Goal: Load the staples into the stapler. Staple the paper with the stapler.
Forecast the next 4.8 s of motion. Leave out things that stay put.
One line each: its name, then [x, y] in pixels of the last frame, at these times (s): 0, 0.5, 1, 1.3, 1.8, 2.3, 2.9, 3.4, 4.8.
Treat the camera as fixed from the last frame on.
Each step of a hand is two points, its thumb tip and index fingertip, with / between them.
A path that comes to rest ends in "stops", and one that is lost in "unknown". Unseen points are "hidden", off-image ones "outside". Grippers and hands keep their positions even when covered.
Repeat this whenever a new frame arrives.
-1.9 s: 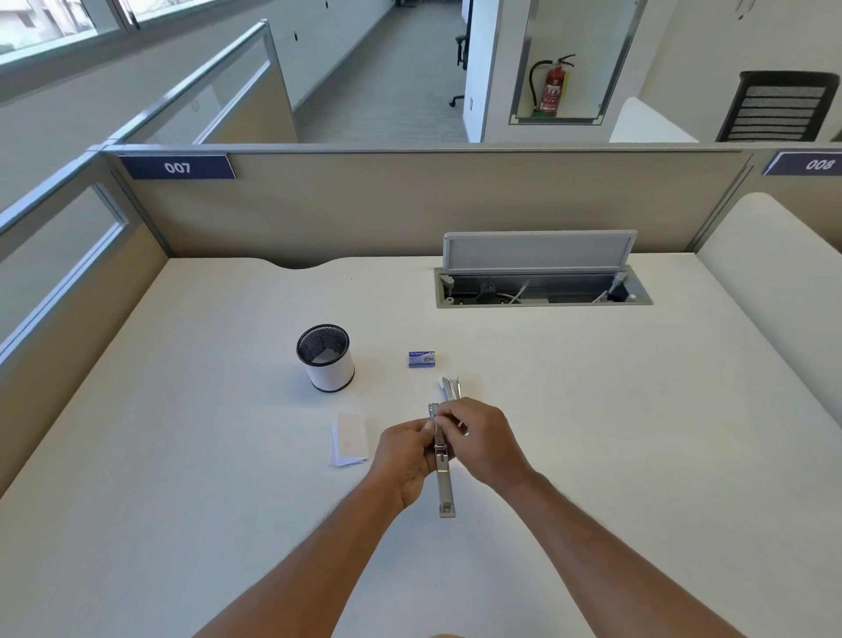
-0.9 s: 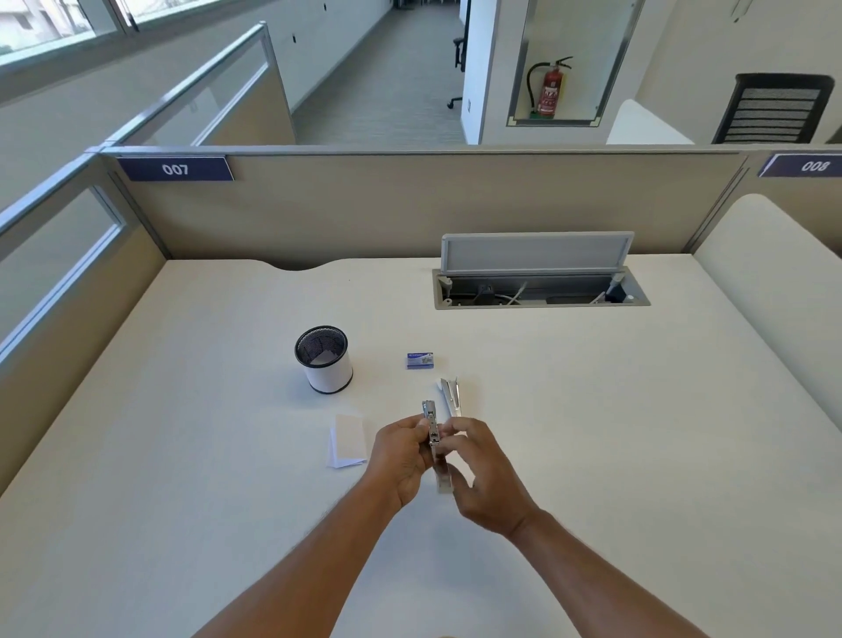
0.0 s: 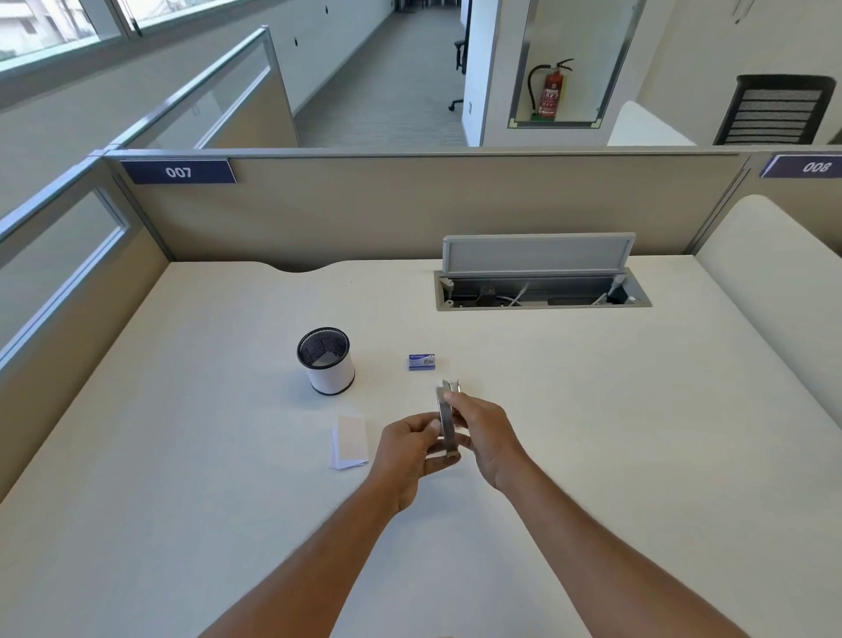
silver metal stapler: [447, 424] [444, 435] [444, 437] [443, 433] [454, 438] [460, 440] [448, 452] [442, 446] [449, 438]
small folded pale paper: [351, 438] [351, 438] [351, 438] [351, 438] [352, 433] [363, 402] [413, 401] [429, 402] [436, 396]
left hand: [435, 425]/[453, 423] [442, 393]/[456, 411] [440, 398]/[453, 406] [436, 392]/[450, 406] [348, 441]/[335, 444] [373, 408]/[373, 410] [400, 401]/[384, 367] [416, 405]/[397, 361] [438, 397]/[444, 402]
right hand: [445, 395]/[440, 414] [439, 393]/[430, 424] [439, 400]/[429, 427] [439, 398]/[429, 421] [451, 410]/[448, 422] [456, 408]/[445, 419] [433, 423]/[428, 429] [429, 413]/[420, 413] [436, 402]/[427, 403]

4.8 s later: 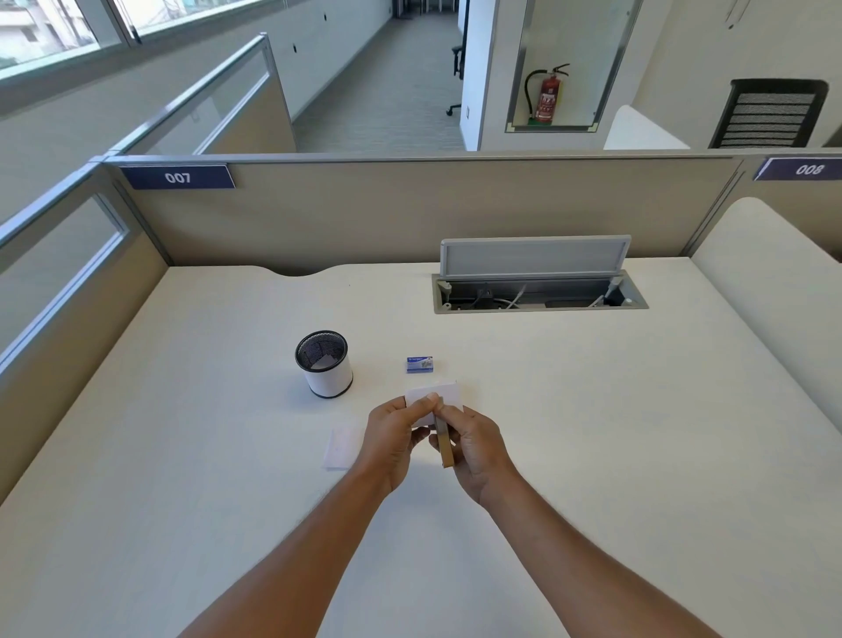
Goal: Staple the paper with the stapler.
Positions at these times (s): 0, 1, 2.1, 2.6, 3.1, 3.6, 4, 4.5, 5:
silver metal stapler: [445, 438] [443, 430] [408, 400] [416, 411] stops
small folded pale paper: [433, 397] [431, 397] [378, 404] [377, 404] [416, 408] [428, 403] [430, 403] [429, 395] [333, 346]
left hand: [435, 398]/[442, 404] [426, 401]/[439, 405] [377, 413]/[380, 409] [375, 409]/[379, 408] [393, 397]/[396, 396] [414, 401]/[425, 409] [418, 400]/[429, 409] [418, 403]/[423, 401] [314, 352]/[321, 347]
right hand: [433, 404]/[424, 404] [434, 401]/[424, 407] [412, 393]/[422, 406] [414, 398]/[415, 383] [434, 407]/[429, 401] [452, 395]/[445, 397] [451, 395]/[442, 398] [435, 402]/[426, 400] [451, 451]/[449, 453]

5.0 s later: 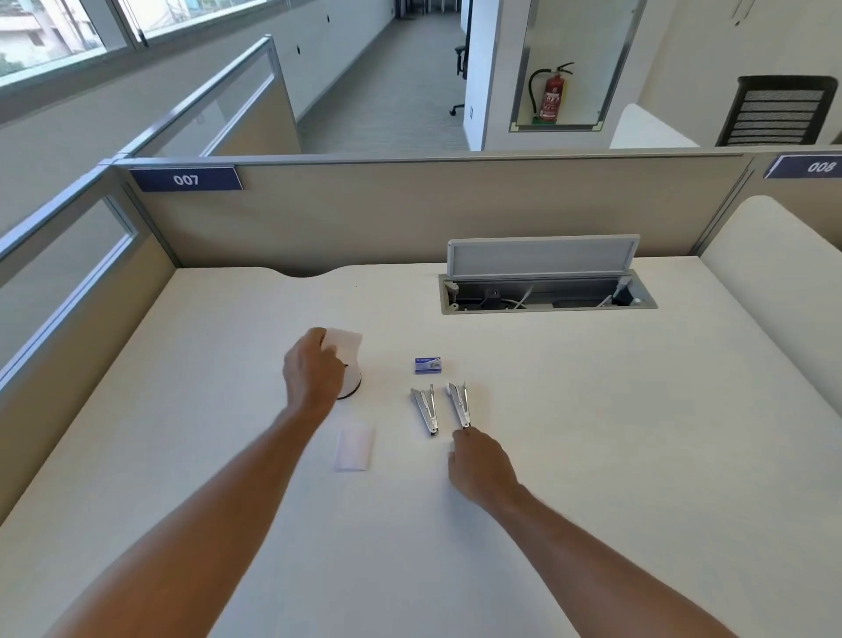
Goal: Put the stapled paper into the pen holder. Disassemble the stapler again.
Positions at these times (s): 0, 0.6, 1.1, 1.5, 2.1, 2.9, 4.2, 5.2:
silver metal stapler: [459, 405] [459, 405] [459, 405] [459, 405] [459, 396] [459, 421] [450, 434] [450, 423]
left hand: [323, 353]/[331, 348] [307, 361]/[319, 361] [313, 353]/[323, 356] [403, 417]/[416, 398] [424, 454]/[431, 427] [441, 420]/[445, 417] [438, 416]/[454, 424] [444, 395]/[460, 411]
right hand: [460, 453]/[459, 454] [458, 458]/[456, 451] [461, 459]/[458, 452] [463, 449]/[462, 455] [456, 405]/[472, 403] [462, 433]/[451, 438] [454, 405]/[449, 426] [456, 394]/[439, 409]

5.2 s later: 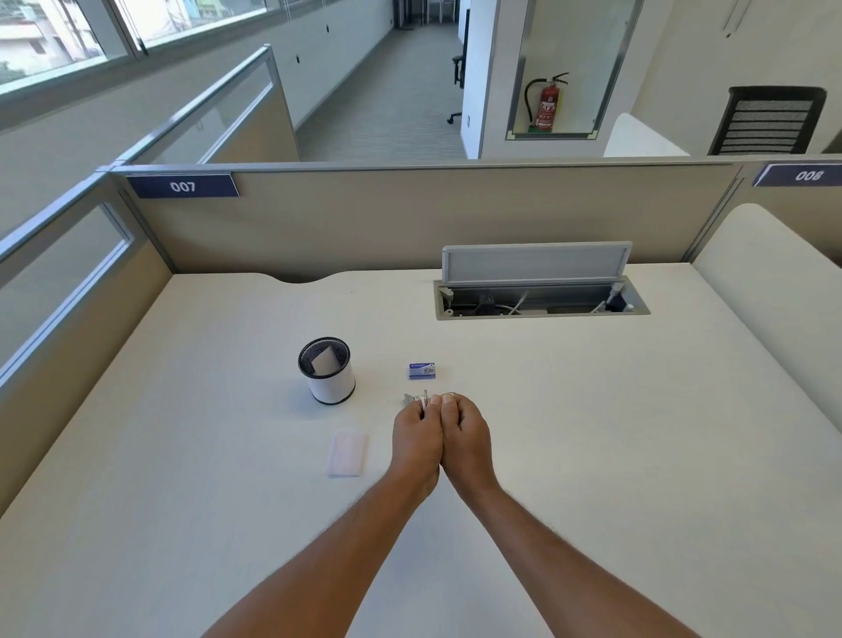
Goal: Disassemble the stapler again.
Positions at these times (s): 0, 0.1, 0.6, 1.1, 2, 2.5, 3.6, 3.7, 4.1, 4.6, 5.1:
silver metal stapler: [441, 428] [440, 428] [438, 420] [423, 411] [436, 441] [440, 445] [436, 434] [432, 436] [451, 420] [445, 434] [453, 419]
left hand: [437, 400]/[452, 416] [437, 401]/[454, 415] [431, 395]/[446, 414] [415, 398]/[430, 396] [431, 402]/[446, 398] [432, 407]/[448, 402] [431, 409]/[449, 411] [432, 410]/[447, 418] [438, 428]/[444, 441] [432, 451]/[450, 449] [447, 438]/[465, 417]
right hand: [448, 399]/[431, 414] [448, 399]/[431, 415] [453, 385]/[442, 394] [430, 451]/[437, 440] [461, 399]/[431, 381] [466, 411]/[438, 408] [445, 423]/[440, 419] [460, 414]/[451, 415] [449, 420]/[435, 423] [446, 422]/[433, 425] [451, 409]/[442, 420]

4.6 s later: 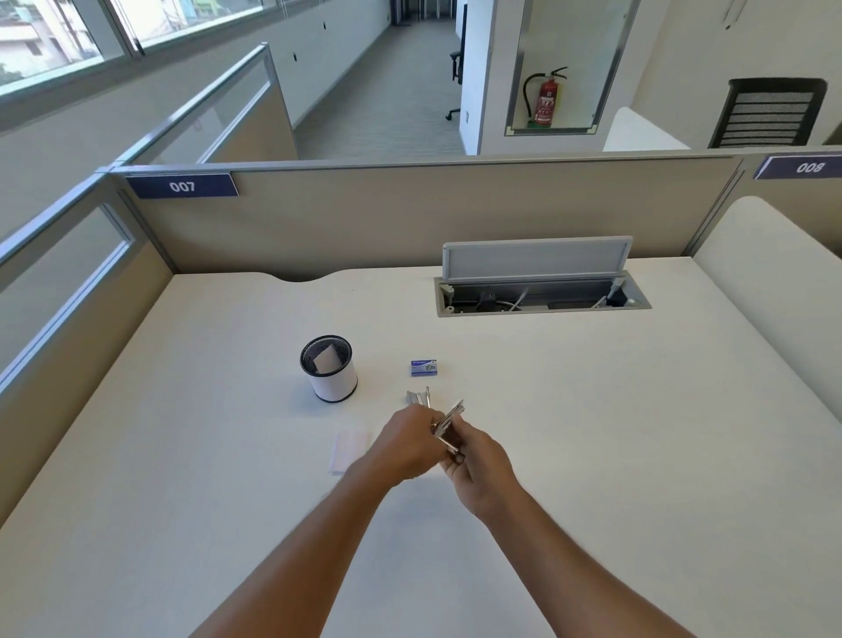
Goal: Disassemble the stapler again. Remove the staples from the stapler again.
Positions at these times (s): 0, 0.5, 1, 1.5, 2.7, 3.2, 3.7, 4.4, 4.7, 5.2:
silver metal stapler: [447, 430] [455, 415] [432, 452] [444, 455] hidden [446, 451] stops
left hand: [435, 448]/[453, 445] [450, 434]/[468, 413] [426, 433]/[432, 432] [422, 459]/[433, 462] [436, 427]/[445, 429] [422, 405]/[425, 419] [429, 414]/[439, 420] [338, 363]/[345, 376] [321, 364]/[323, 375] [321, 365]/[324, 375]
right hand: [449, 418]/[436, 421] [453, 405]/[445, 416] [442, 434]/[443, 443] [462, 457]/[462, 451] [448, 409]/[437, 418] [432, 388]/[416, 400] [447, 386]/[431, 402] [464, 442]/[467, 452] stops

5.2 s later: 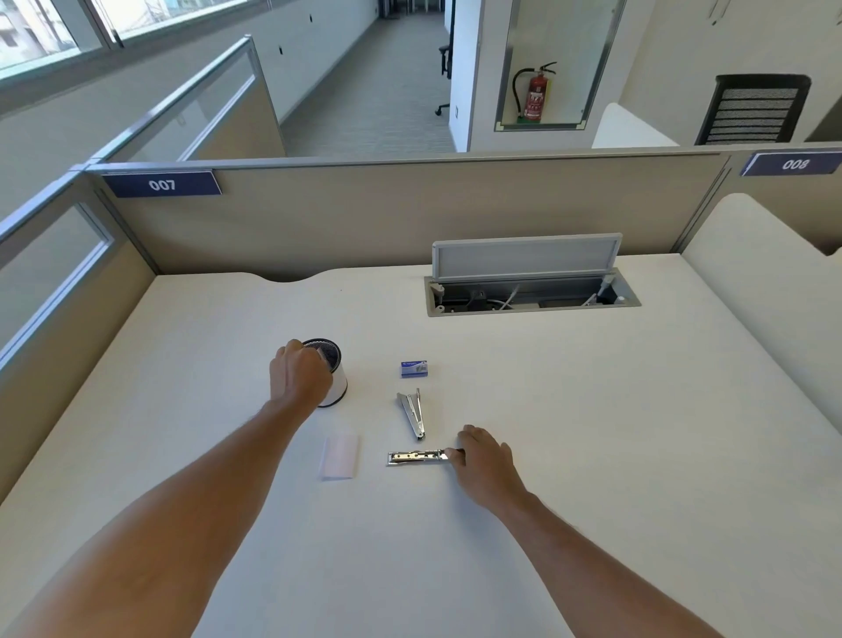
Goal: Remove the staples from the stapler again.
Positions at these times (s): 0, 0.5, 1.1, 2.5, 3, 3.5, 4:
small blue staple box: [414, 368] [414, 368] [412, 365] [419, 387] [418, 385] stops
left hand: [308, 369]/[312, 380] [339, 362]/[344, 363] [402, 400]/[399, 383] [406, 391]/[410, 396] [402, 389]/[410, 391] stops
right hand: [453, 448]/[459, 455] [453, 429]/[461, 437] [435, 386]/[418, 364] [437, 387]/[434, 385] [447, 383]/[439, 380] [443, 383]/[443, 397] [443, 384]/[445, 390]

